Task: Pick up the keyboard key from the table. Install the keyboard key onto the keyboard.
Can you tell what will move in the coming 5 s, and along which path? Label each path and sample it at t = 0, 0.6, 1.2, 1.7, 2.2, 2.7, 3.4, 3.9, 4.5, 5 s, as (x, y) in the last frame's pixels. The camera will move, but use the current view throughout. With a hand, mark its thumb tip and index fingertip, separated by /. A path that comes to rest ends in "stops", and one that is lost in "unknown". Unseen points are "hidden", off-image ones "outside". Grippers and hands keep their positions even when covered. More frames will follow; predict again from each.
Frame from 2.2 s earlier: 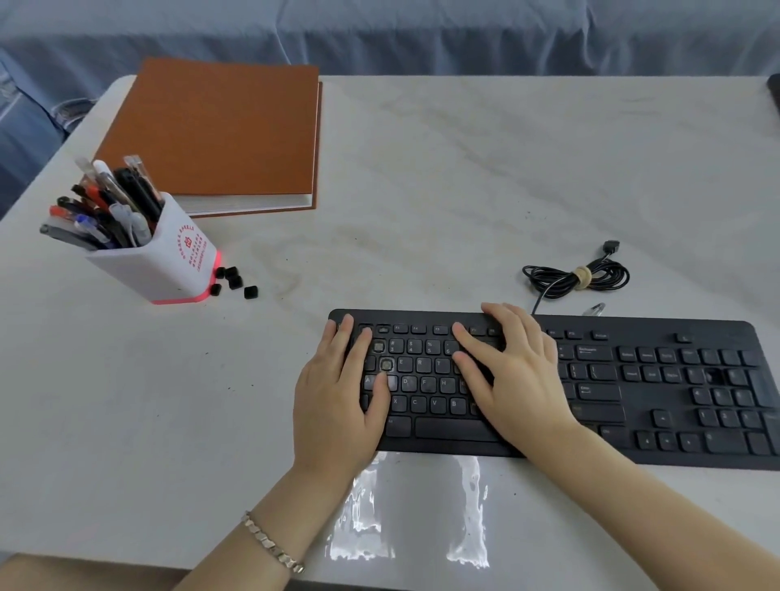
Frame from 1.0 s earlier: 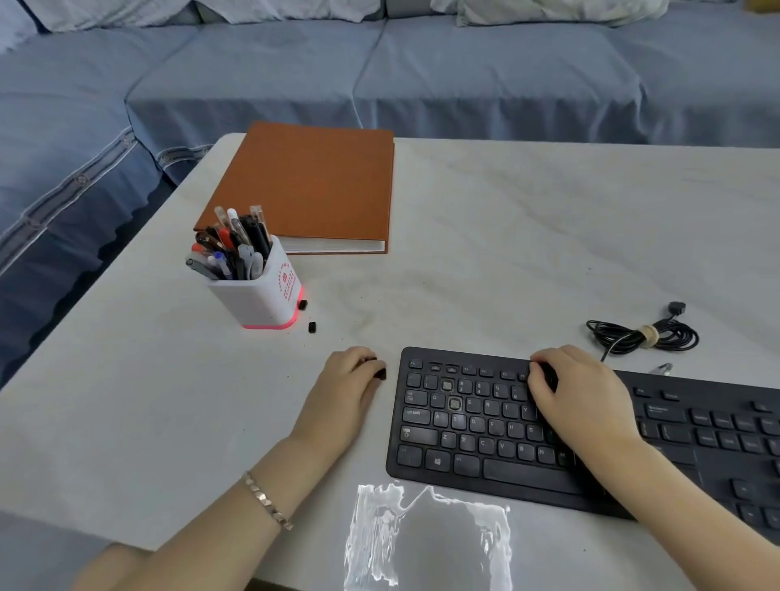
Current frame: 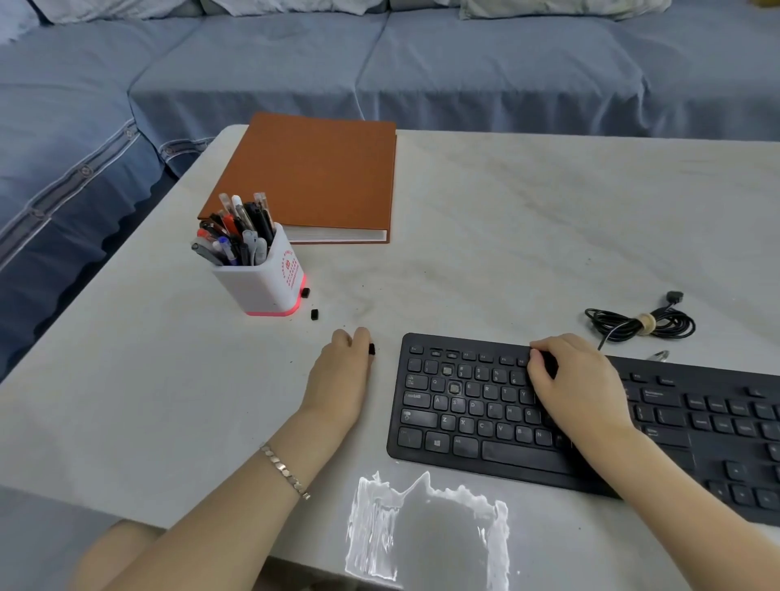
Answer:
black square keycap: (370, 350) (353, 385) (342, 375) (423, 381) (513, 418) (772, 467) outside outside outside outside
black square keycap: hidden (305, 356) (293, 390) (345, 421) hidden hidden hidden hidden hidden hidden
black square keycap: hidden (303, 370) (280, 402) (339, 437) hidden hidden hidden hidden hidden hidden
left hand: (365, 348)/(360, 344) (313, 367)/(315, 354) (300, 375)/(318, 374) (348, 388)/(361, 426) (427, 416)/(443, 427) (560, 431)/(577, 428) (559, 437)/(585, 432) (556, 437)/(580, 429) (554, 438)/(577, 429) (575, 436)/(589, 423)
right hand: (537, 354)/(534, 351) (406, 377)/(389, 368) (349, 377)/(334, 367) (435, 388)/(419, 367) (510, 431)/(508, 401) (757, 473)/(760, 445) outside (779, 438)/(779, 419) (767, 436)/(767, 423) outside

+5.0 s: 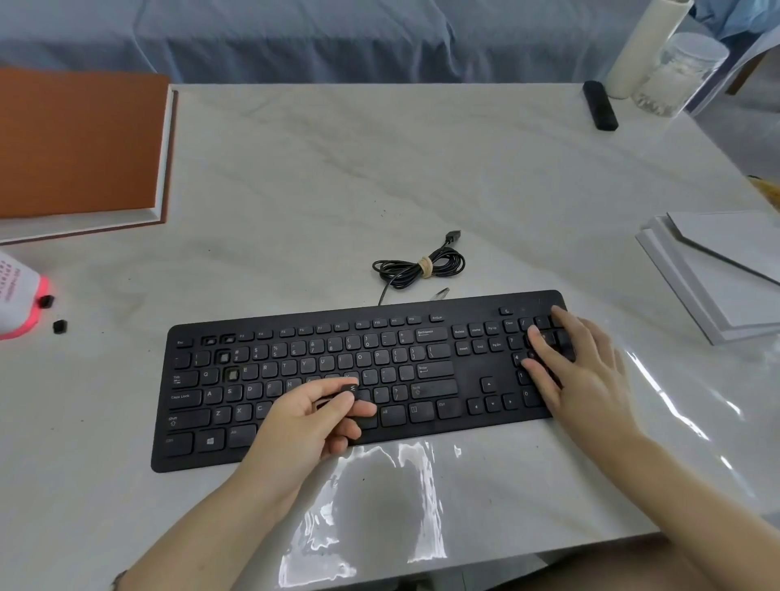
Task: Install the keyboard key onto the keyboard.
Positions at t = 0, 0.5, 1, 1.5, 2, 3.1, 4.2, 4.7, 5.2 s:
black square keycap: hidden (359, 379) (363, 378) (305, 372) (235, 369) (225, 374) stops
black square keycap: hidden (324, 395) (238, 398) (157, 400) (144, 416) (130, 417) (200, 353) (220, 354) (219, 355)
left hand: (347, 392)/(360, 376) (356, 380)/(374, 359) (266, 371)/(279, 378) (173, 398)/(155, 394) (170, 417)/(144, 391) (147, 415)/(131, 404) (208, 359)/(203, 345) (224, 359)/(218, 344) (222, 359)/(215, 342)
right hand: (528, 351)/(532, 336) (397, 367)/(392, 352) (360, 385)/(359, 369) (298, 381)/(296, 363) (224, 368)/(224, 350) (222, 376)/(230, 362) (327, 314)/(332, 308) stops

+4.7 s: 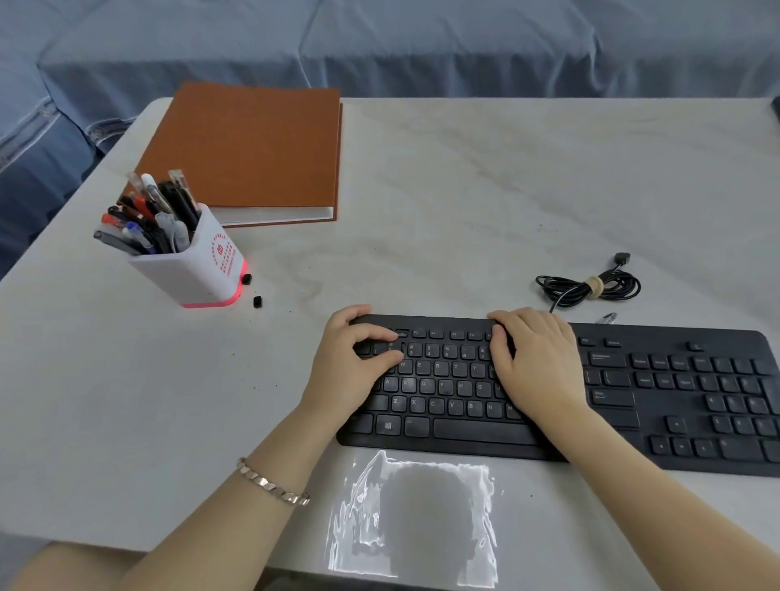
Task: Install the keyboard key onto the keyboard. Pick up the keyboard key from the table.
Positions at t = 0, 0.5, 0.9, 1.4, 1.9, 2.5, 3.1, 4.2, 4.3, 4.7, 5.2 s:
left hand: (398, 351)/(399, 337) (396, 351)/(398, 335) (392, 350)/(398, 335) (394, 350)/(400, 337) (394, 345)/(402, 334) (395, 345)/(406, 336) (402, 344)/(405, 339) (401, 347)/(405, 338) (403, 347)/(406, 337) (404, 349)/(373, 310) (371, 342)/(367, 311)

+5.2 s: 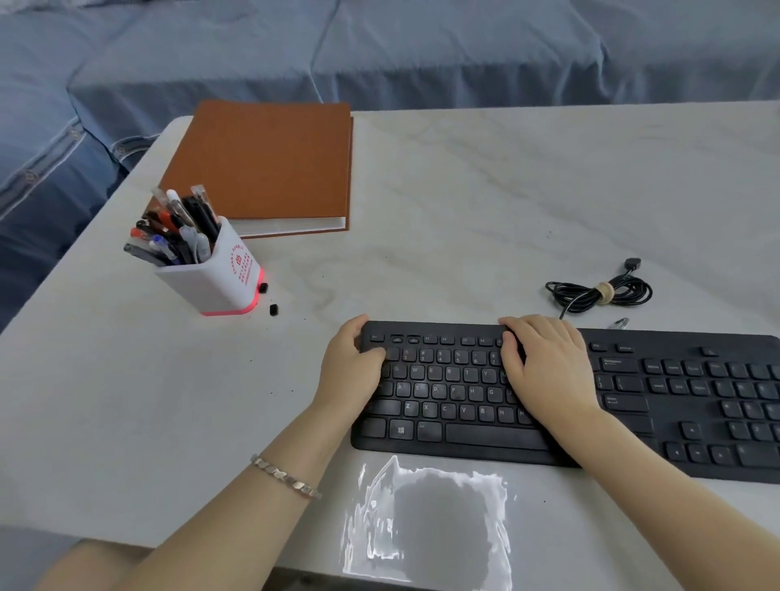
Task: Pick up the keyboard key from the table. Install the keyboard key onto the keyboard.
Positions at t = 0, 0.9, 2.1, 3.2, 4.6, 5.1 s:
small black keycap: (273, 310) (220, 338) (299, 351) (386, 328) (394, 337) (394, 337)
small black keycap: (262, 288) (262, 288) (361, 340) (459, 362) (471, 361) (449, 338)
left hand: (380, 347)/(376, 317) (221, 337)/(230, 324) (317, 359)/(304, 344) (382, 333)/(387, 325) (398, 341)/(400, 330) (393, 336)/(392, 317)
right hand: (510, 330)/(505, 328) (287, 297)/(270, 283) (358, 345)/(348, 330) (457, 369)/(447, 357) (460, 371)/(459, 353) (440, 345)/(443, 331)

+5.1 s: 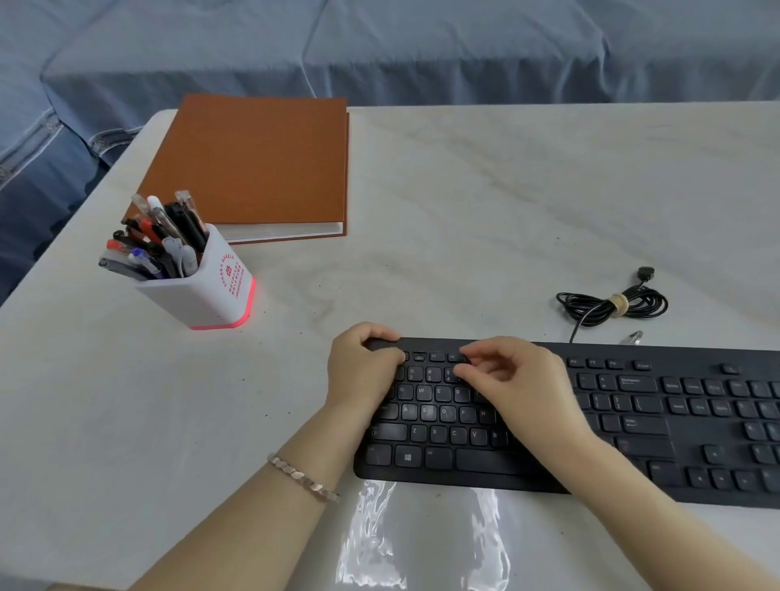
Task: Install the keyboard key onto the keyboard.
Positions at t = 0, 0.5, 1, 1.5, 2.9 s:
small black keycap: (463, 361) (421, 352) stops
left hand: (400, 353)/(400, 334) (361, 372)/(365, 343) (359, 376)/(365, 345) (360, 377)/(366, 349) (358, 373)/(374, 349)
right hand: (453, 367)/(457, 354) (415, 346)/(410, 337) (411, 347)/(407, 340) (415, 347)/(411, 344) (426, 384)/(424, 363)

